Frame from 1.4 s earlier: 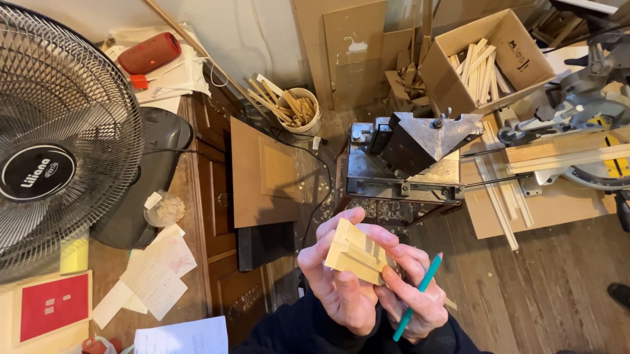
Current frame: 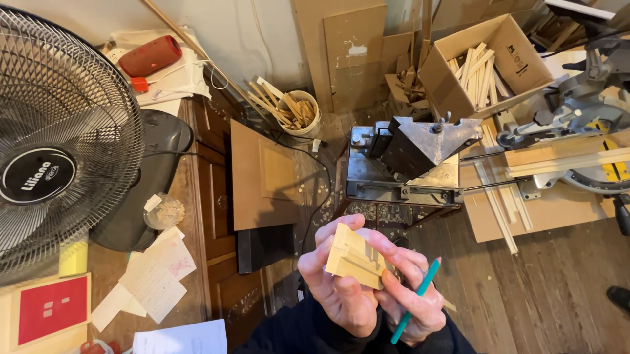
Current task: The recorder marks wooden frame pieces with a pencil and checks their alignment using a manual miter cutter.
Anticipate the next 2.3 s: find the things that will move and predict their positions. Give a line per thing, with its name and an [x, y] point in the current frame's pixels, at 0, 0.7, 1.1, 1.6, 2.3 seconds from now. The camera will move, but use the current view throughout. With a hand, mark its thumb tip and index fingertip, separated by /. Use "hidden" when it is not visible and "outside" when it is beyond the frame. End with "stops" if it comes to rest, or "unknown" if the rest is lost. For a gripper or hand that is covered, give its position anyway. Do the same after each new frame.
short wooden frame molding piece: [357, 257] [357, 256] [354, 242] [349, 241] [347, 240]
teal pencil: [416, 300] [416, 299] [417, 291] [414, 290] [413, 287]
left hand: [347, 285]/[335, 245] [338, 284]/[325, 244] [345, 261]/[336, 218] [347, 265]/[328, 219] [344, 266]/[330, 223]
right hand: [372, 293]/[385, 274] [370, 293]/[383, 274] [375, 278]/[384, 259] [373, 277]/[381, 258] [370, 278]/[378, 256]

